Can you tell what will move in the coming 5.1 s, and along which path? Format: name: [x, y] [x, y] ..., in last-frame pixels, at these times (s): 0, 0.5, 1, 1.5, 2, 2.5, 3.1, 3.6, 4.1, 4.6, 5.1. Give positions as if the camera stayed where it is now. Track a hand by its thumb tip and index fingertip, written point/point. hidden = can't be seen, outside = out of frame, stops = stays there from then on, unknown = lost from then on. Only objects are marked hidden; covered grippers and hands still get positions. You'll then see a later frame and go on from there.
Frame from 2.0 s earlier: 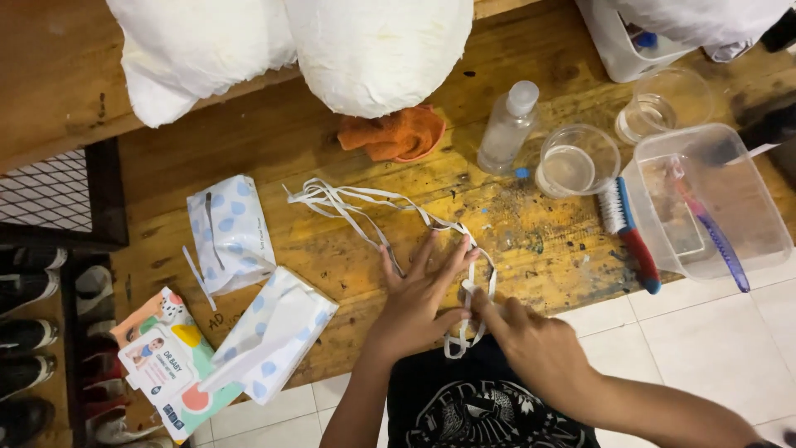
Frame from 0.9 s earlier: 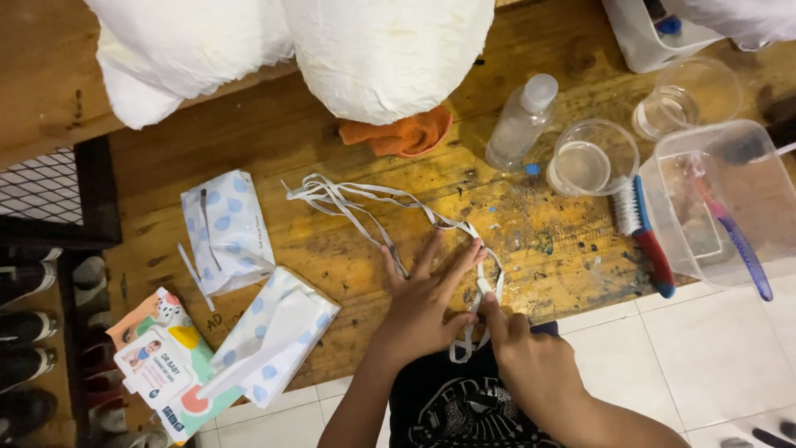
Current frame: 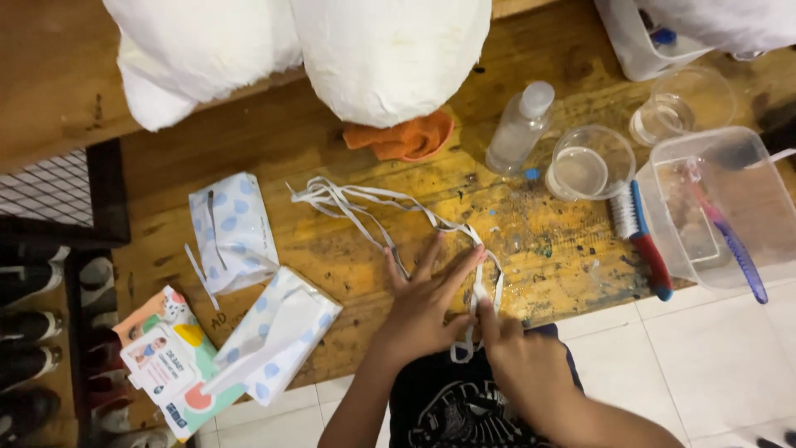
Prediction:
white toothbrush: [481, 294] [479, 294] [503, 298] [479, 305] [487, 316] [485, 307] [481, 290] stops
left hand: [477, 320]/[479, 249] [473, 315]/[487, 255] [477, 322]/[485, 283] stops
right hand: [502, 339]/[488, 305] [503, 339]/[487, 302] [534, 351]/[509, 303] [510, 347]/[485, 307] [519, 358]/[491, 310] [518, 355]/[489, 305] [511, 349]/[485, 299] [512, 346]/[486, 298] [511, 342]/[485, 297] stops

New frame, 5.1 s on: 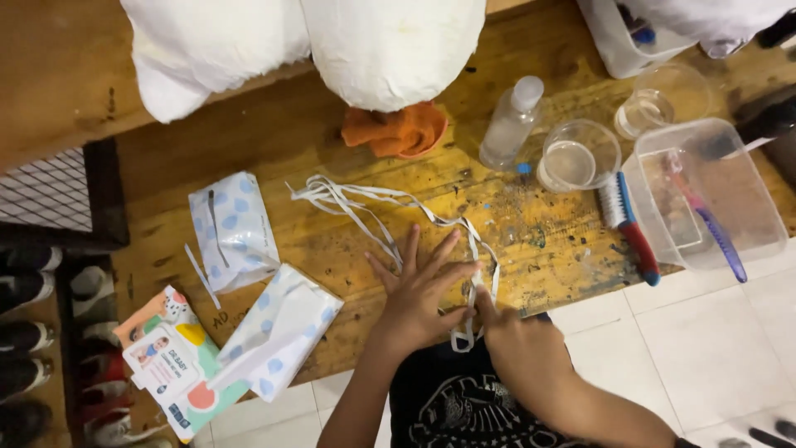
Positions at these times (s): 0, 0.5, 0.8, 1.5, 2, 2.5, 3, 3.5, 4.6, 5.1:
white shoelace: [409, 217] [418, 217] [418, 221] [417, 216] [417, 217] [415, 213] [414, 210] [443, 219] [422, 249] [422, 249]
white toothbrush: [478, 281] [476, 284] [476, 298] [478, 296] [483, 280] [479, 275] [480, 278] [555, 213] [550, 249] [550, 249]
folded brown cloth: [774, 127] [774, 127] [774, 127] [774, 127] [774, 127] [774, 127] [774, 127] [774, 127] outside [627, 356]
left hand: [473, 309]/[479, 269] [477, 309]/[484, 267] [472, 309]/[483, 268] [476, 308]/[483, 269] [473, 309]/[483, 267] [474, 307]/[482, 263] [474, 309]/[482, 262] [481, 303]/[475, 243] [440, 303]/[504, 273] [592, 434]/[606, 364]
right hand: [505, 332]/[483, 288] [500, 332]/[482, 290] [499, 338]/[481, 293] [502, 342]/[482, 298] [514, 328]/[489, 284] [513, 328]/[483, 284] [515, 329]/[491, 283] [543, 243]/[551, 211] [788, 179]/[794, 182] [633, 356]/[654, 311]

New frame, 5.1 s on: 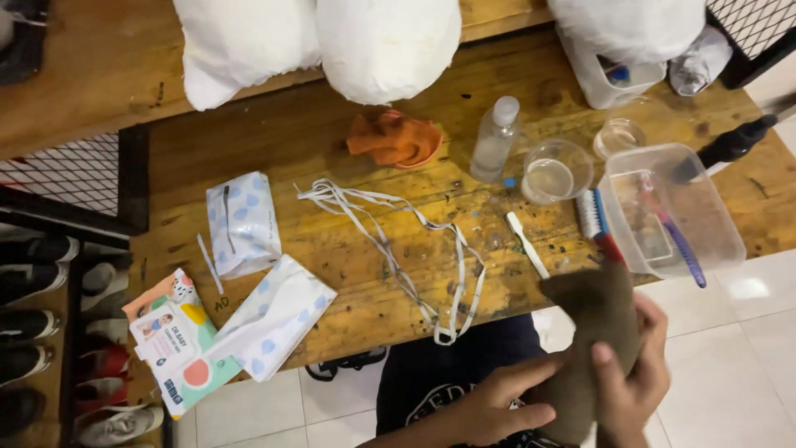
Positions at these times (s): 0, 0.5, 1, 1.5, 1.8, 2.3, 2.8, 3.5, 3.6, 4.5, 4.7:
white shoelace: [404, 233] [381, 212] [385, 222] [390, 211] [392, 229] [402, 216] [410, 214] [412, 219] [411, 215] [400, 213] [401, 213]
white toothbrush: [529, 246] [529, 246] [529, 246] [529, 246] [529, 246] [529, 246] [522, 238] [648, 186] [645, 186] [621, 258] [516, 270]
folded brown cloth: [591, 342] [477, 282] [494, 276] [487, 278] [501, 289] [488, 376] [502, 378] stops
left hand: [552, 406]/[573, 350] [462, 335]/[461, 323] [462, 335]/[459, 325] [462, 334]/[460, 328] [458, 337]/[459, 332] [444, 346]/[449, 334] [468, 300]/[477, 283] [475, 305]/[477, 271] [474, 305]/[476, 269] [471, 310]/[473, 271] [466, 306]/[471, 273]
right hand: [596, 341]/[618, 303] [475, 305]/[451, 283] [485, 271]/[475, 240] [479, 292]/[453, 272] [514, 286]/[506, 257] [489, 356]/[487, 328] [523, 257]/[538, 248] [659, 216]/[652, 223] [653, 212]/[651, 231] [679, 285]/[643, 275] [551, 279]/[532, 273]

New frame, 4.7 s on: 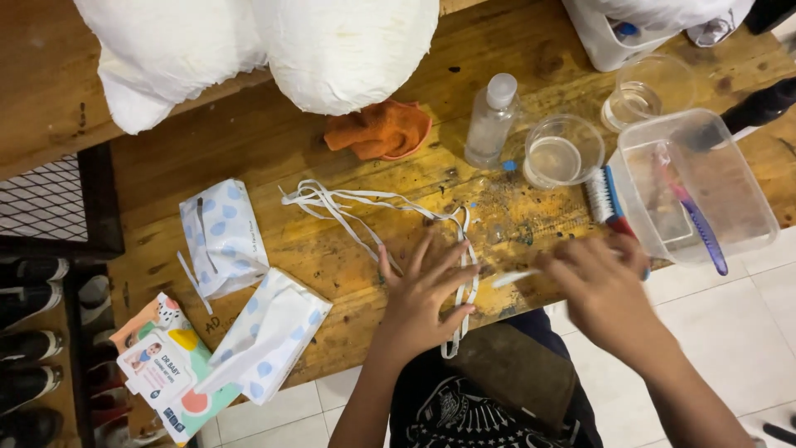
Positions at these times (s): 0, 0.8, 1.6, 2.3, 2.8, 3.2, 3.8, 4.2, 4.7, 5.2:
white toothbrush: [529, 274] [492, 211] [486, 195] [491, 207] [495, 211] [507, 198] [539, 217] [525, 237] [496, 226] [498, 211]
left hand: [475, 307]/[477, 272] [475, 314]/[474, 266] [475, 314]/[477, 259] [475, 313]/[475, 259] [476, 311]/[474, 259] [479, 310]/[478, 255] [481, 306]/[486, 280] [482, 305]/[465, 264] [478, 304]/[454, 263] [477, 302]/[455, 267]
right hand: [566, 274]/[545, 269] [466, 244]/[491, 257] [475, 229]/[490, 254] [472, 240]/[488, 255] [471, 240]/[490, 260] [483, 230]/[501, 252] [523, 228]/[548, 257] [482, 254]/[515, 259] [460, 251]/[477, 258] [460, 248]/[480, 259]

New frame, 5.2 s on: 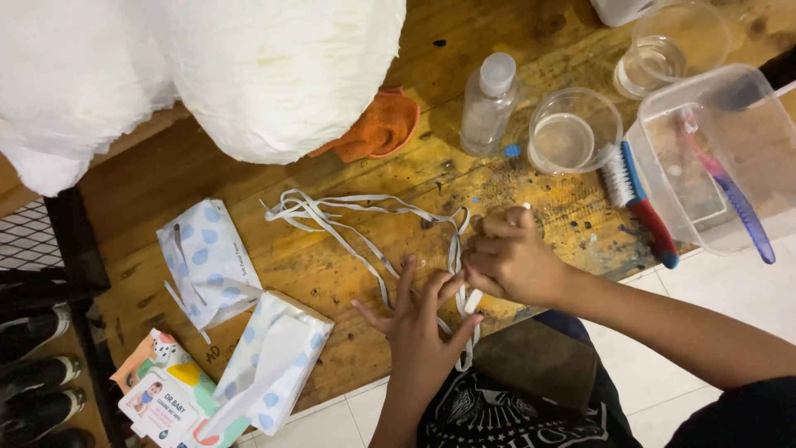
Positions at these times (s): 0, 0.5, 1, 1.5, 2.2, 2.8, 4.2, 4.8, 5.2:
white toothbrush: [493, 263] [490, 253] [499, 245] [486, 245] [485, 268] [484, 268] [486, 265] [494, 245] [485, 261]
left hand: [482, 314]/[455, 277] [481, 316]/[454, 277] [483, 315]/[471, 281] [488, 320]/[467, 271] [488, 320]/[469, 277] [487, 323]/[467, 275] [486, 325]/[466, 274] [488, 333]/[465, 275] [469, 322]/[452, 270]
right hand: [458, 260]/[482, 267] [456, 257]/[482, 262] [464, 248]/[487, 255] [452, 254]/[479, 258] [452, 267]/[481, 271] [448, 260]/[472, 265] [449, 254]/[473, 260] [462, 236]/[492, 249] [457, 279]/[474, 257]

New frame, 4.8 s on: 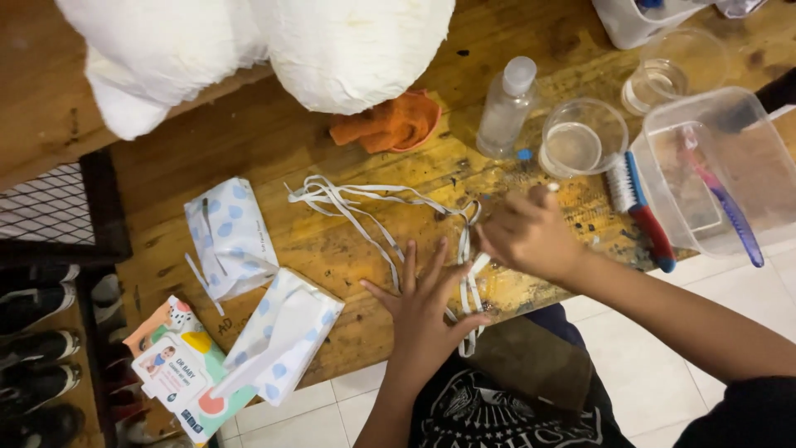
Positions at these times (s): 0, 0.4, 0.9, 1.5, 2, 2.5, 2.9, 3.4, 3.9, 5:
white toothbrush: [505, 236] [497, 249] [479, 251] [477, 260] [476, 258] [479, 239] [479, 263] [479, 251] hidden [564, 248]
left hand: [495, 317]/[476, 263] [476, 308]/[464, 257] [474, 308]/[460, 256] [471, 308]/[458, 255] [469, 309]/[460, 254] [470, 308]/[458, 254] [469, 308]/[456, 261] [469, 309]/[459, 255] [471, 312]/[460, 257] [481, 320]/[481, 273]
right hand: [477, 225]/[503, 241] [469, 264]/[485, 246] [452, 272]/[472, 263] [447, 277]/[461, 268] [450, 279]/[473, 269] [451, 269]/[470, 256] [452, 279]/[474, 271] [453, 276]/[470, 268] [491, 242]/[501, 232] [534, 255]/[564, 250]

